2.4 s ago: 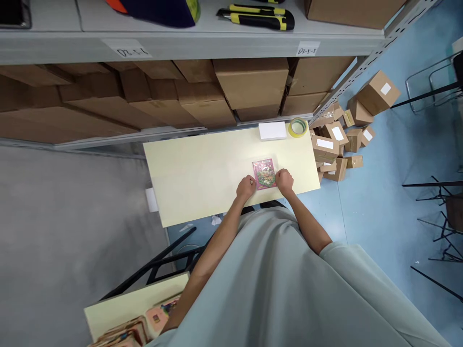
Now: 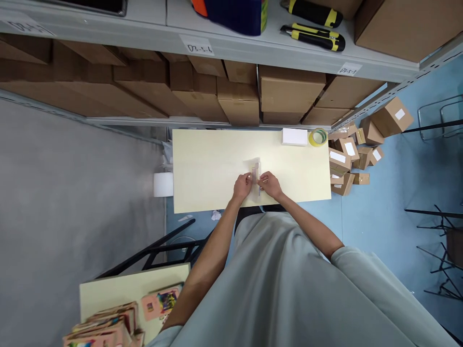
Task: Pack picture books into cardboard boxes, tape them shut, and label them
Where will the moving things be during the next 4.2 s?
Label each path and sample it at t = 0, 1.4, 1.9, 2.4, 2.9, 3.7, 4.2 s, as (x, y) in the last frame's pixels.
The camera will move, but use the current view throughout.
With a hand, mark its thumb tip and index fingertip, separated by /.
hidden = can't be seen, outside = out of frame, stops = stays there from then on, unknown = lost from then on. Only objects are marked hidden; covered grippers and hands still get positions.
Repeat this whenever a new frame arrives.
pink picture book: (255, 180) (238, 181) (263, 178) (273, 175) (254, 178) (251, 174) (251, 174)
translucent wrapping sheet: (252, 177) (237, 181) (263, 178) (273, 175) (254, 179) (251, 173) (251, 173)
left hand: (250, 180)/(252, 175) (227, 186)/(229, 182) (254, 184)/(255, 179) (268, 181)/(268, 176) (244, 182)/(244, 176) (256, 157)/(259, 150) (294, 55)/(304, 38)
right hand: (256, 181)/(260, 179) (242, 183)/(246, 182) (270, 179)/(271, 179) (279, 177)/(278, 175) (260, 183)/(259, 177) (280, 152)/(278, 145) (319, 50)/(319, 34)

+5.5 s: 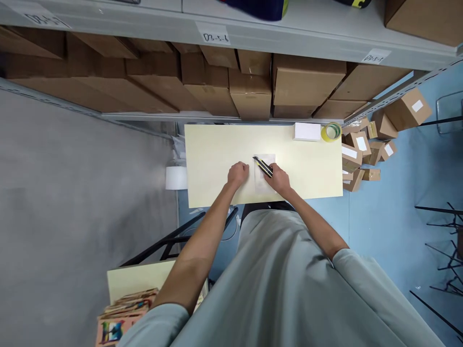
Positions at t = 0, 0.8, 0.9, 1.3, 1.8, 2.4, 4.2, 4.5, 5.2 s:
black and yellow utility knife: (263, 167) (254, 166) (254, 165) (253, 165) (253, 160) (252, 168) (255, 202) (259, 210) (304, 112)
right hand: (267, 175)/(268, 169) (254, 172)/(259, 168) (254, 172)/(258, 168) (253, 170)/(257, 166) (253, 166)/(258, 162) (253, 174)/(257, 170) (261, 210)/(261, 204) (263, 215)/(263, 208) (294, 124)/(295, 112)

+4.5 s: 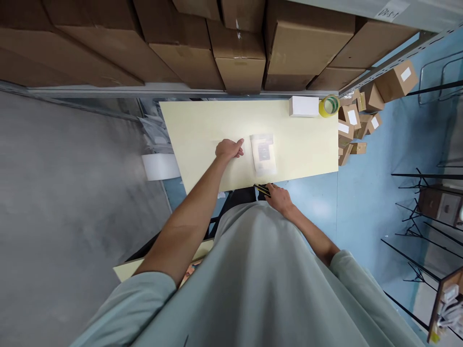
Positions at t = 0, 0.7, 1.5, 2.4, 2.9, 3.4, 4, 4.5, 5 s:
pink picture book: (263, 153) (263, 153) (263, 153) (262, 153) (274, 156) (268, 159) (258, 160) (243, 160) (242, 166)
translucent wrapping sheet: (263, 155) (263, 155) (263, 155) (263, 153) (275, 157) (268, 159) (258, 161) (243, 161) (242, 167)
black and yellow utility knife: (263, 191) (311, 91) outside outside stops
right hand: (267, 196)/(266, 189) (306, 98)/(306, 84) outside (265, 153)/(270, 155) (281, 159)/(278, 152) (276, 163)/(272, 154) (264, 162)/(263, 153) (236, 170)/(241, 169) (252, 166)/(257, 166)

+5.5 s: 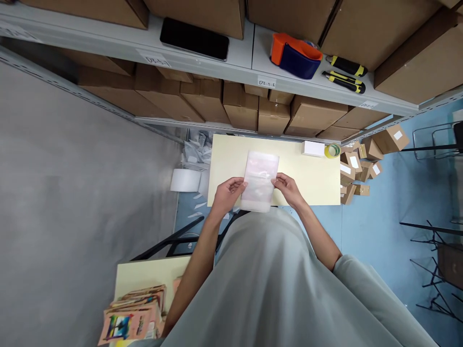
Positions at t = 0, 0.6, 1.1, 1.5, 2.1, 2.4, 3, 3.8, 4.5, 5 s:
pink picture book: (260, 180) (235, 175) (222, 154) (223, 155) (228, 156) stops
translucent wrapping sheet: (260, 180) (235, 175) (222, 154) (223, 155) (228, 156) stops
left hand: (247, 183)/(244, 181) (224, 176)/(223, 175) (214, 158)/(212, 157) (212, 164)/(212, 159) (199, 241)/(203, 235) (195, 324)/(203, 319) outside outside outside outside
right hand: (271, 179)/(269, 179) (245, 171)/(245, 172) (233, 154)/(235, 154) (235, 158)/(234, 154) (233, 205)/(233, 198) (207, 286)/(206, 269) outside outside outside outside

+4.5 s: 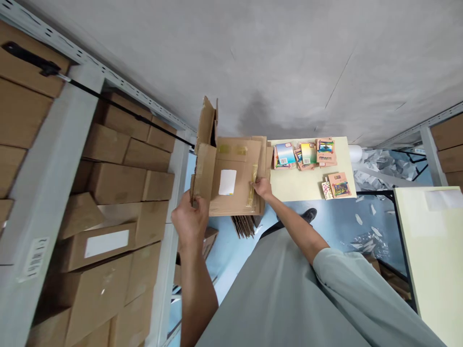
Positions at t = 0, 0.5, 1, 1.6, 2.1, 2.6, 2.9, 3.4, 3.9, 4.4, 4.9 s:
small cardboard box with label and old tape: (236, 176) (237, 177) (264, 177) (315, 178) (397, 221) outside outside outside outside outside outside
large flattened cardboard boxes: (205, 154) (204, 153) (169, 125) (231, 182) (273, 180) (273, 180) hidden hidden hidden hidden hidden
left hand: (197, 199)/(201, 198) (199, 197)/(202, 195) (172, 195)/(178, 192) (263, 191)/(259, 183) (358, 205)/(348, 196) (435, 242)/(416, 228) (458, 250)/(436, 236) outside outside outside outside

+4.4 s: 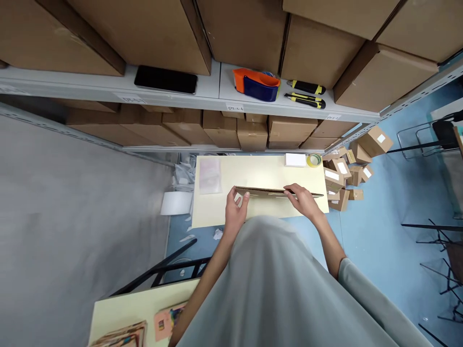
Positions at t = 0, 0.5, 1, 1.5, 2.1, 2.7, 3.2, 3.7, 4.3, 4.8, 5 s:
small cardboard box with label and old tape: (271, 193) (272, 199) (286, 192) (272, 188) (265, 195) (265, 196) (268, 194) (270, 195) (269, 193) (272, 197) (278, 192)
left hand: (247, 193)/(237, 186) (253, 198)/(240, 192) (260, 202)/(250, 196) (260, 196)/(255, 192) (231, 204)/(234, 197) (237, 206)/(240, 192) (252, 212)/(248, 196) (249, 201)/(241, 177) (252, 195)/(249, 193) (255, 196)/(253, 194) (261, 194)/(258, 192)
right hand: (285, 193)/(282, 190) (285, 200)/(281, 201) (283, 208)/(283, 209) (293, 181)/(288, 180) (292, 180)/(293, 170) (289, 201)/(287, 198) (283, 219)/(283, 205) (289, 197)/(300, 177) (287, 194)/(288, 187) (292, 202)/(291, 194) (296, 192)/(295, 186)

